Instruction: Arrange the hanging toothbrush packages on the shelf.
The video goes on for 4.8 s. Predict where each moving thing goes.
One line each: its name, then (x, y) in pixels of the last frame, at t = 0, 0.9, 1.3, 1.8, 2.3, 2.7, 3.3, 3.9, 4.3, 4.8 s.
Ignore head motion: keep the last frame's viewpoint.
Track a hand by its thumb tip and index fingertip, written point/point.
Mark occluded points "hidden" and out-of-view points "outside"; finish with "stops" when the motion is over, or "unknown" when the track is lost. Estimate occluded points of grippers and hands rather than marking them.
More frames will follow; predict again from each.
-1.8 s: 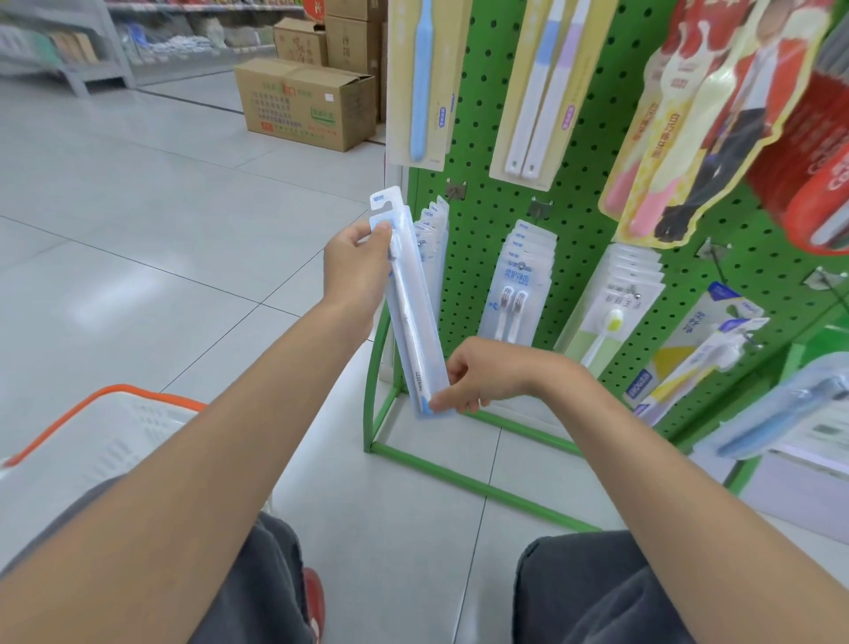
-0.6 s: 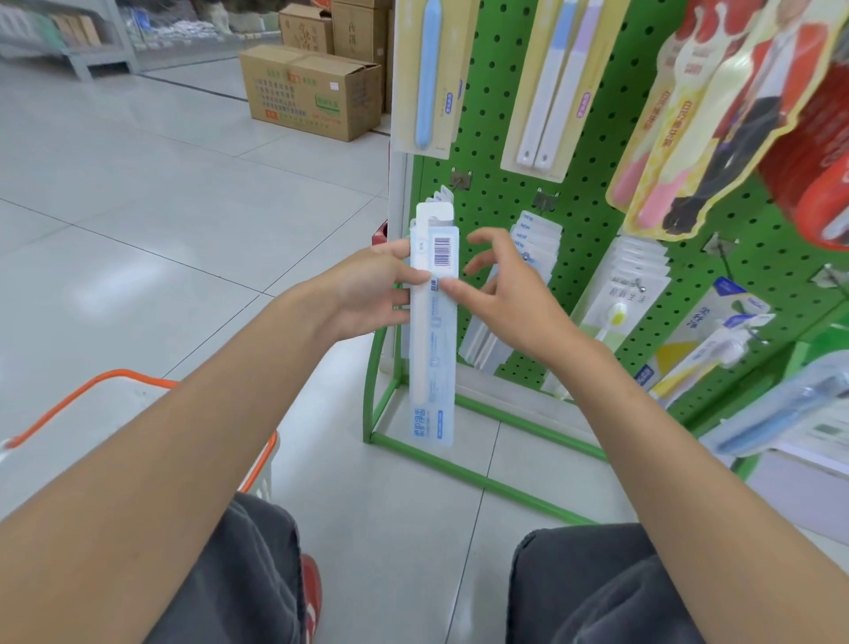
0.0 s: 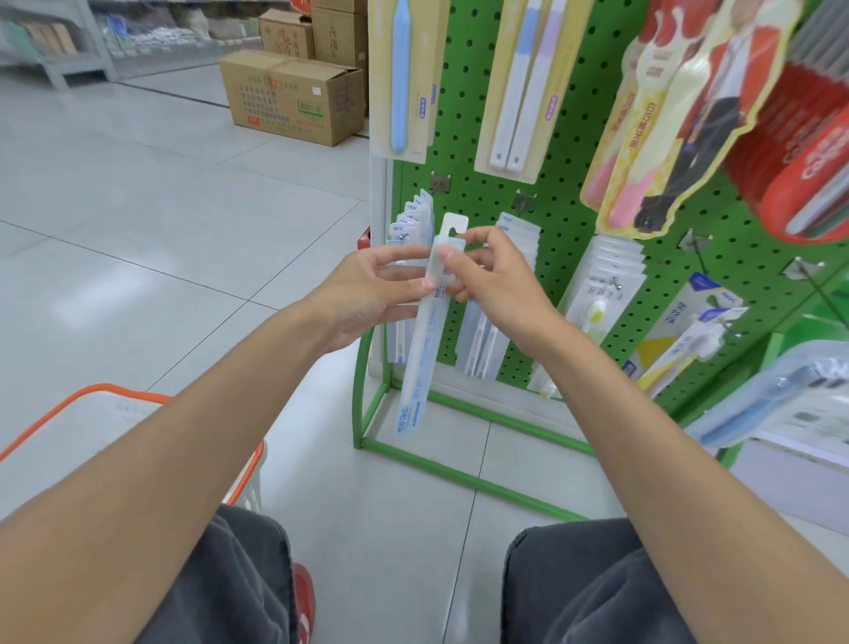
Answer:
light blue single toothbrush pack: (427, 328) (441, 294) (441, 286) (447, 253) (442, 253) (433, 257) hidden hidden hidden hidden
light blue twin toothbrush pack: (486, 332) (486, 332) (486, 332) (486, 332) (486, 332) (486, 332) (486, 332) (486, 332) (496, 314) (495, 351)
left hand: (435, 286)/(438, 256) (449, 283)/(430, 252) (403, 266)/(404, 263) (403, 265)/(405, 269) (400, 262)/(403, 266) (395, 261)/(396, 266) (402, 263)/(402, 268) (475, 288)/(473, 268) (477, 293)/(478, 268) (507, 330)/(502, 317)
right hand: (443, 245)/(453, 241) (458, 207)/(455, 222) (475, 207)/(460, 218) (478, 195)/(471, 187) (457, 190)/(445, 188) (449, 196)/(434, 196) (469, 226)/(449, 189) (541, 272)/(536, 238) (526, 264)/(528, 279) (531, 296)/(535, 316)

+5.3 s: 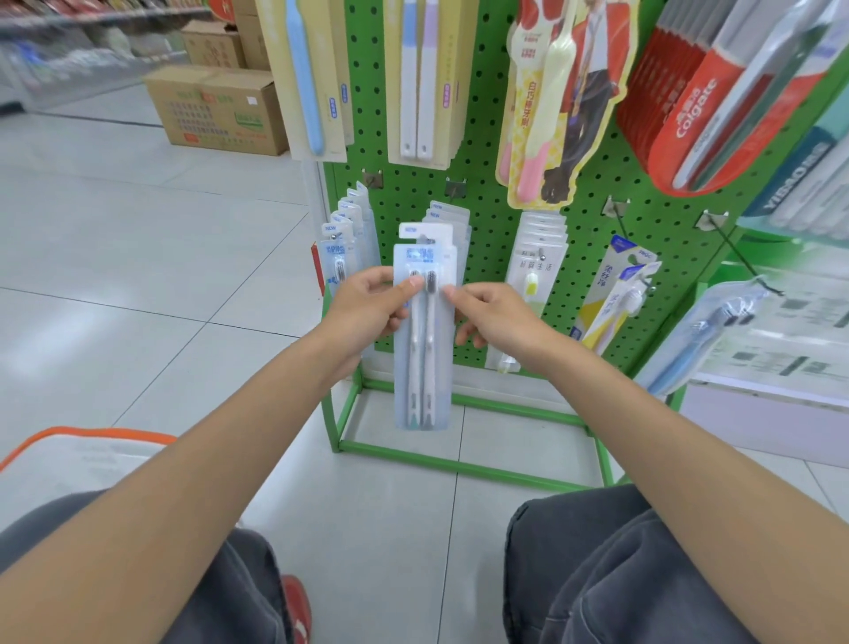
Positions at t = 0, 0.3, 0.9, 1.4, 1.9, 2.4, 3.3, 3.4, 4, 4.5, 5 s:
light blue twin toothbrush pack: (423, 329) (392, 295) (381, 296) (385, 297) (403, 335) (427, 344) (450, 310) (451, 304) (433, 301) (437, 281) (431, 283)
left hand: (420, 277)/(419, 278) (372, 233)/(374, 239) (384, 252)/(366, 242) (374, 254)/(382, 241) (403, 280)/(419, 281) (423, 299)/(421, 292) (444, 294)/(438, 256) (442, 290)/(437, 251) (430, 291)/(431, 245) (428, 280)/(413, 238) (435, 270)/(420, 234)
right hand: (443, 288)/(451, 321) (408, 386)/(433, 397) (378, 409)/(392, 330) (387, 395)/(387, 372) (444, 287)/(447, 269) (441, 286)/(454, 277) (471, 277)/(458, 276) (472, 273)/(461, 276) (450, 266)/(441, 271) (477, 229)/(468, 206) (462, 225)/(456, 233)

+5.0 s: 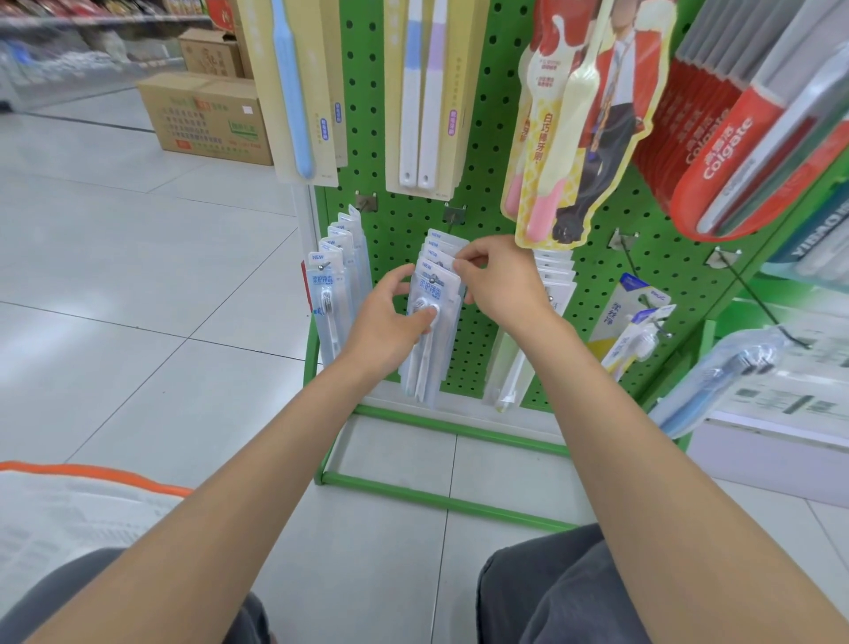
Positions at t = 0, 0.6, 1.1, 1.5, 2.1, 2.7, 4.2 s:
light blue twin toothbrush pack: (428, 337) (438, 362) (450, 358) stops
light blue twin toothbrush pack: (454, 319) (471, 392) (437, 410) (421, 397) (400, 354) (397, 347) (393, 336)
left hand: (432, 305)/(416, 264) (427, 320)/(410, 293) (448, 356)/(458, 349) (437, 330)/(433, 350) (376, 271)/(378, 285) (409, 262)/(385, 294) (371, 290)/(394, 275)
right hand: (461, 257)/(455, 265) (490, 323)/(478, 333) (452, 333)/(465, 345) (475, 302)/(477, 329) (408, 383)/(437, 423) (405, 441)/(439, 456) (396, 421)/(395, 404)

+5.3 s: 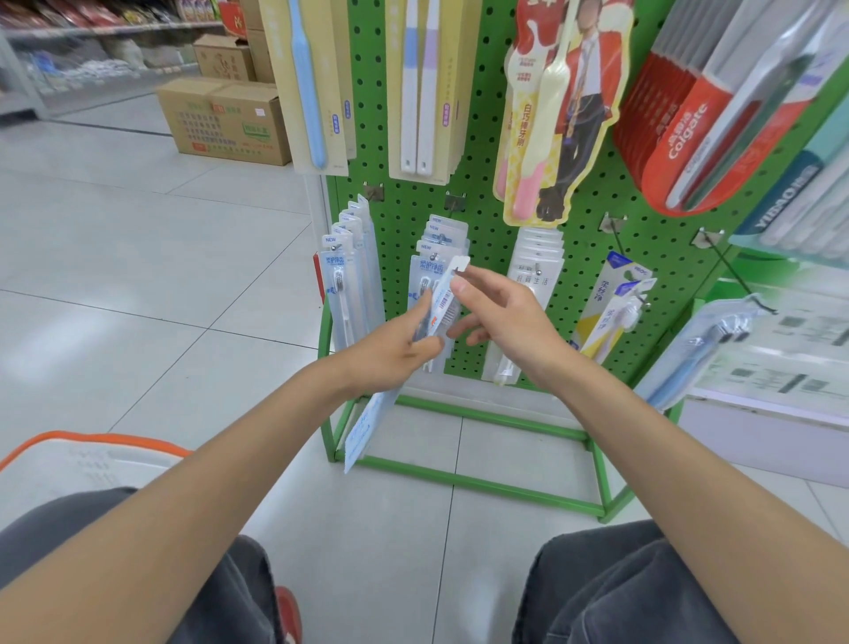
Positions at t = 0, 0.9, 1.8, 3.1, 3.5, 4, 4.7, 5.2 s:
light blue twin toothbrush pack: (421, 292) (437, 303) (429, 295) (404, 286) (408, 288) (413, 296) (428, 299) (428, 299)
light blue twin toothbrush pack: (405, 365) (480, 328) (460, 311) hidden hidden hidden hidden hidden
light blue twin toothbrush pack: hidden hidden hidden hidden hidden (457, 297) (480, 365) (442, 381)
left hand: (444, 341)/(445, 297) (430, 302)/(415, 255) (429, 292)/(439, 259) (450, 292)/(426, 241) (451, 294)/(431, 243) (446, 298)/(427, 245) (431, 320)/(413, 287) (467, 361)/(457, 336)
right hand: (452, 283)/(455, 267) (502, 279)/(512, 305) (473, 263)/(470, 274) (457, 233)/(465, 229) (458, 237)/(459, 247) (472, 241)/(471, 267) (505, 299)/(495, 318) (458, 311)/(477, 328)

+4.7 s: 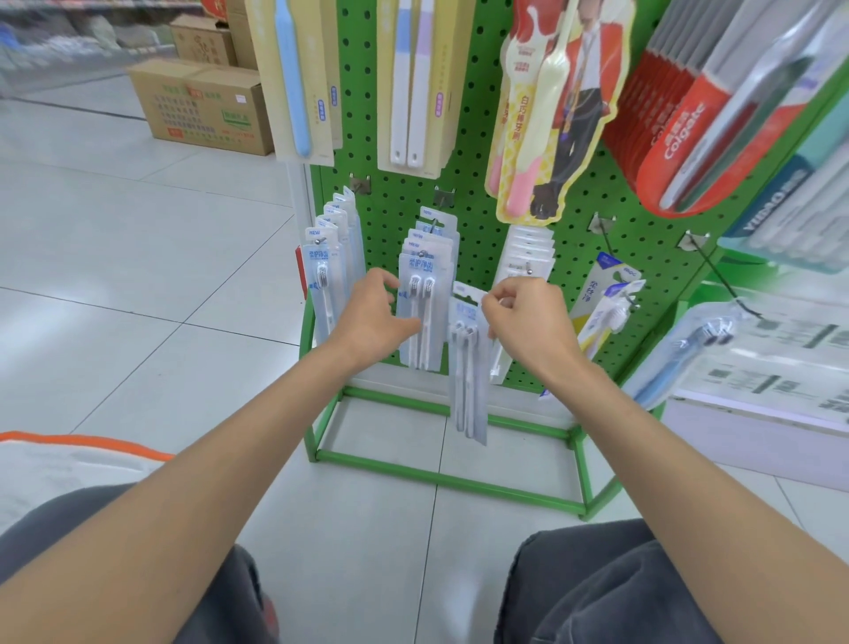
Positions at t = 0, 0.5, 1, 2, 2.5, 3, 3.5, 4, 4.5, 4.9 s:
light blue twin toothbrush pack: (468, 365) (429, 381) (422, 370) (406, 297) (392, 286) (399, 294) (412, 336) (414, 359) (400, 351) (394, 339)
left hand: (419, 318)/(400, 284) (455, 360)/(445, 335) (453, 329)/(435, 309) (454, 290)/(406, 239) (389, 276)/(398, 233) (387, 252)/(402, 232) (408, 266)/(431, 277) (440, 302)/(433, 270) (419, 317)/(450, 292) (402, 299)/(426, 287)
right hand: (495, 298)/(485, 317) (447, 309)/(466, 327) (466, 295)/(476, 329) (415, 407)/(451, 408) (383, 417)/(395, 359) (390, 395)/(388, 392) (436, 297)/(430, 307) (462, 286)/(468, 323) (443, 281)/(436, 305) (456, 283)/(461, 258)

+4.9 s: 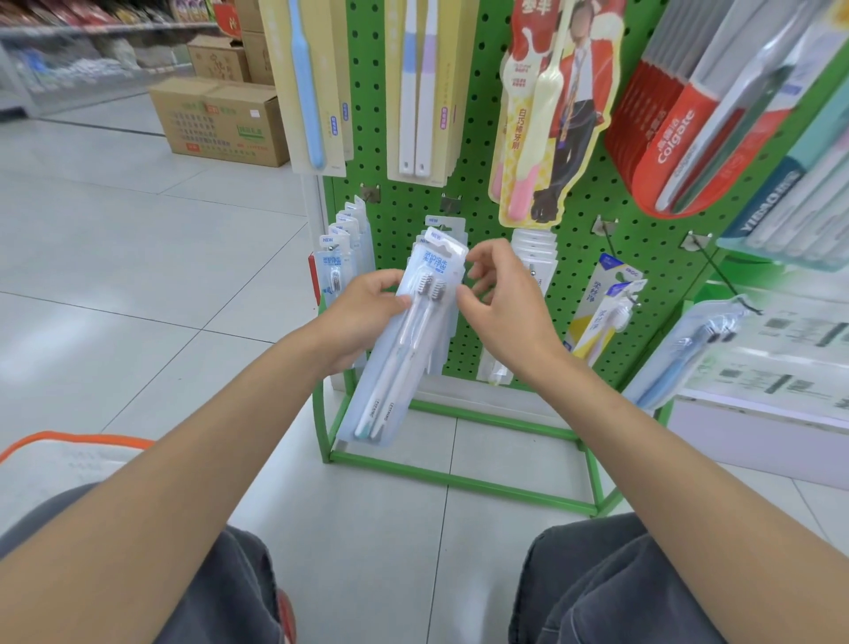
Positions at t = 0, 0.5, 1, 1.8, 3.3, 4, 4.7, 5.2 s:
light blue twin toothbrush pack: (439, 292) (439, 292) (416, 306) (406, 295) (390, 293) (387, 296) (400, 307) (426, 313)
light blue twin toothbrush pack: (403, 339) (435, 350) (491, 321) (465, 298) hidden hidden hidden hidden
light blue twin toothbrush pack: hidden hidden hidden hidden hidden (459, 291) (462, 313) (472, 349)
left hand: (411, 301)/(433, 290) (436, 312)/(459, 298) (416, 290)/(410, 266) (416, 276)/(402, 247) (425, 286)/(425, 243) (427, 285)/(426, 246) (422, 286)/(407, 244) (422, 316)/(417, 292)
right hand: (461, 285)/(466, 261) (487, 269)/(495, 255) (505, 267)/(503, 269) (478, 246)/(484, 252) (463, 226)/(460, 234) (479, 224)/(475, 241) (492, 257)/(494, 275) (489, 278)/(491, 296)

